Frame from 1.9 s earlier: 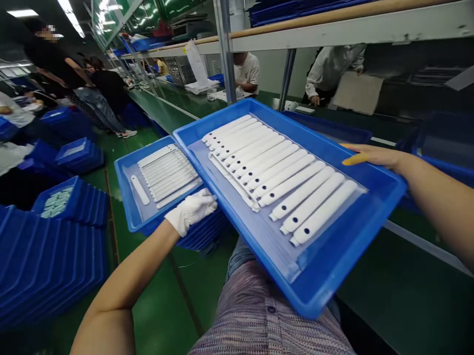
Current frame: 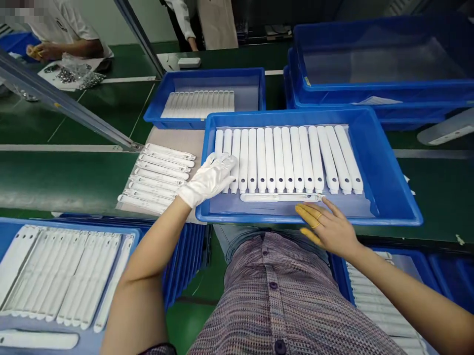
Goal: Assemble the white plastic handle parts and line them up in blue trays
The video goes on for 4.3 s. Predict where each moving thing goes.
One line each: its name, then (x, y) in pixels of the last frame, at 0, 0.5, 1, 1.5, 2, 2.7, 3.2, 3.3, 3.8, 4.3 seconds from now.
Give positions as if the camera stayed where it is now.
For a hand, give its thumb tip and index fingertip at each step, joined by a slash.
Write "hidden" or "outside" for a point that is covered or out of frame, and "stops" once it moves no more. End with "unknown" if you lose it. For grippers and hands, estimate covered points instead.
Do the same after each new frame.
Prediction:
blue plastic tray of white handle parts: (304, 166) (298, 168) (329, 166) (337, 159) (316, 163) (310, 158) (329, 162) stops
white plastic handle shell: (283, 198) (283, 198) (283, 198) (283, 198) (283, 198) (284, 202) (372, 163) (374, 160) (370, 157) (373, 161)
left hand: (232, 179)/(237, 167) (217, 162)/(214, 147) (210, 164)/(202, 157) unknown
right hand: (299, 225)/(289, 209) (287, 226)/(285, 215) (288, 226)/(285, 214) (305, 226)/(295, 215) (298, 230)/(295, 217) (291, 200)/(288, 201) (366, 163)/(368, 148) (368, 164)/(373, 148) (339, 160)/(340, 149) (223, 202)/(220, 181)

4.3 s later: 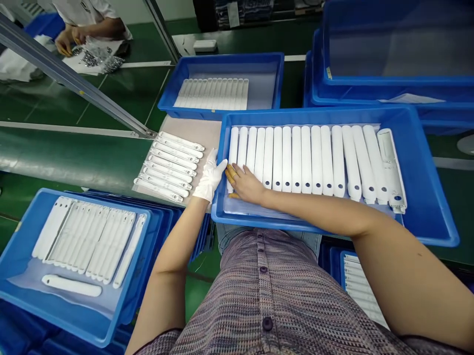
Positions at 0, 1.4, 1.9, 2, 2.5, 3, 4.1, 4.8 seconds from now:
white plastic handle shell: (233, 158) (299, 124) (278, 136) (286, 140) (274, 153) (277, 155) (234, 158) (232, 157)
white plastic handle shell: (242, 158) (321, 130) (311, 147) (306, 150) (298, 154) (295, 153) (281, 170) (240, 161)
left hand: (227, 157)/(220, 146) (313, 185)/(309, 185) (277, 138)/(283, 132) (285, 143)/(290, 138) (278, 147)/(289, 150) (273, 148)/(283, 144) (243, 152)/(248, 134) (235, 150)/(241, 145)
right hand: (227, 195)/(226, 175) (329, 134)/(313, 111) (314, 146)/(307, 133) (308, 150)/(302, 137) (299, 147)/(295, 143) (297, 149)/(289, 138) (277, 168)/(277, 149) (241, 158)/(241, 155)

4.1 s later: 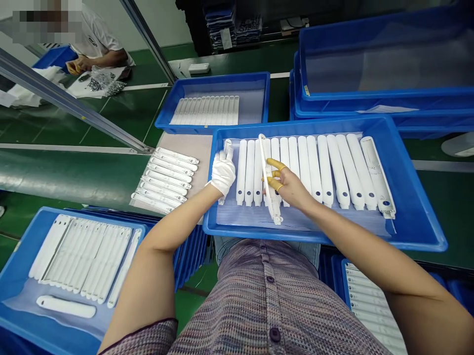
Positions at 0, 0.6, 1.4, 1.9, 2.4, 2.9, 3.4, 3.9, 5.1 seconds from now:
white plastic handle shell: (269, 179) (231, 172) stops
white plastic handle shell: (241, 172) (241, 172) (241, 172) (247, 168) (281, 179) (256, 147) (260, 160) (255, 166) (244, 167)
white plastic handle shell: (250, 173) (250, 173) (250, 173) (256, 169) (292, 183) (281, 148) (279, 162) (279, 166) (273, 163)
left hand: (233, 164)/(238, 146) (226, 162)/(232, 157) (228, 164)/(239, 148) (257, 163)/(264, 164) (292, 201)/(290, 199) (278, 177)/(282, 168) (261, 160)/(265, 154) (253, 157)/(269, 156) (248, 155)/(242, 138)
right hand: (265, 178)/(264, 159) (233, 169)/(233, 166) (236, 206)/(232, 189) (250, 183)/(243, 176) (273, 139)/(266, 134) (279, 162)/(273, 148) (280, 163)/(268, 152) (279, 161)/(272, 155) (271, 175)/(267, 156)

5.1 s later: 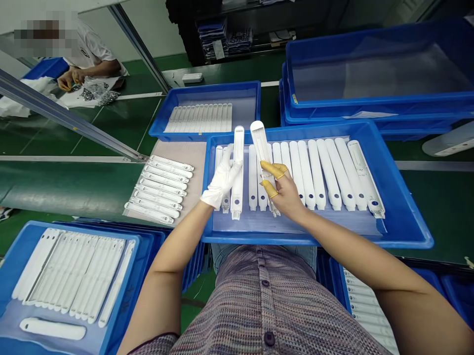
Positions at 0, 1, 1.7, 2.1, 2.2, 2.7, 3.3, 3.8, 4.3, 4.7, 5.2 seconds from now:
white plastic handle shell: (265, 169) (250, 175) (262, 183) (241, 177) (241, 177) (244, 174) stops
white plastic handle shell: (253, 177) (253, 177) (253, 177) (253, 177) (253, 177) (253, 177) (254, 177) (268, 176) (293, 175) (268, 153) (269, 155)
white plastic handle shell: (262, 181) (262, 181) (262, 181) (262, 181) (262, 181) (262, 181) (262, 175) (272, 172) (302, 182) (284, 156) (281, 157)
left hand: (242, 161)/(235, 145) (240, 131)/(247, 155) (239, 188)/(242, 167) (235, 175)/(242, 159) (237, 176)/(241, 161) (242, 174)/(243, 167) (245, 169)/(243, 178) unknown
right hand: (265, 180)/(259, 162) (262, 191)/(251, 180) (262, 179)/(256, 164) (243, 173)/(242, 168) (244, 171)/(243, 168) (251, 211)/(242, 200) (252, 212)/(247, 202) (270, 187)/(253, 176) (305, 113)/(285, 120) (283, 163)/(274, 141) (265, 177)/(268, 159)

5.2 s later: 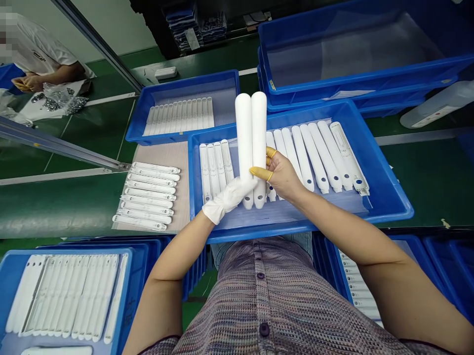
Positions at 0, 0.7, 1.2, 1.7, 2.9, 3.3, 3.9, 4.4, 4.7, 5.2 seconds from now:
white plastic handle shell: (245, 150) (214, 156) (235, 163) (233, 170) (240, 169) (235, 168) (229, 170) (237, 171) (238, 174) hidden
white plastic handle shell: (259, 150) (256, 151) (255, 163) (258, 164) (255, 164) (256, 162) (263, 159) (266, 156) (256, 163) (227, 158)
left hand: (260, 179)/(263, 197) (218, 153)/(230, 146) (237, 160)/(239, 149) (227, 157)/(241, 153) (264, 180)/(245, 156) (228, 157)/(236, 151) (233, 163)/(249, 155) (240, 162)/(240, 152) (237, 141)/(250, 148) (214, 138)/(237, 139)
right hand: (248, 172)/(250, 152) (253, 164)/(250, 156) (255, 166)/(246, 158) (257, 157)/(251, 156) (253, 166)/(247, 159) (255, 164)/(252, 153) (264, 154)/(258, 151) (265, 151)/(264, 144) (255, 156)/(251, 153) (238, 193)/(246, 178)

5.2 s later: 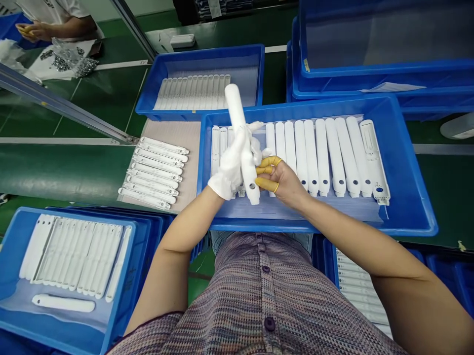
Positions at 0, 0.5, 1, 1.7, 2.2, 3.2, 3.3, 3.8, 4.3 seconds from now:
white plastic handle shell: (242, 144) (236, 137) stops
right hand: (252, 183)/(261, 169) (248, 205)/(258, 199) (248, 201)/(254, 197) stops

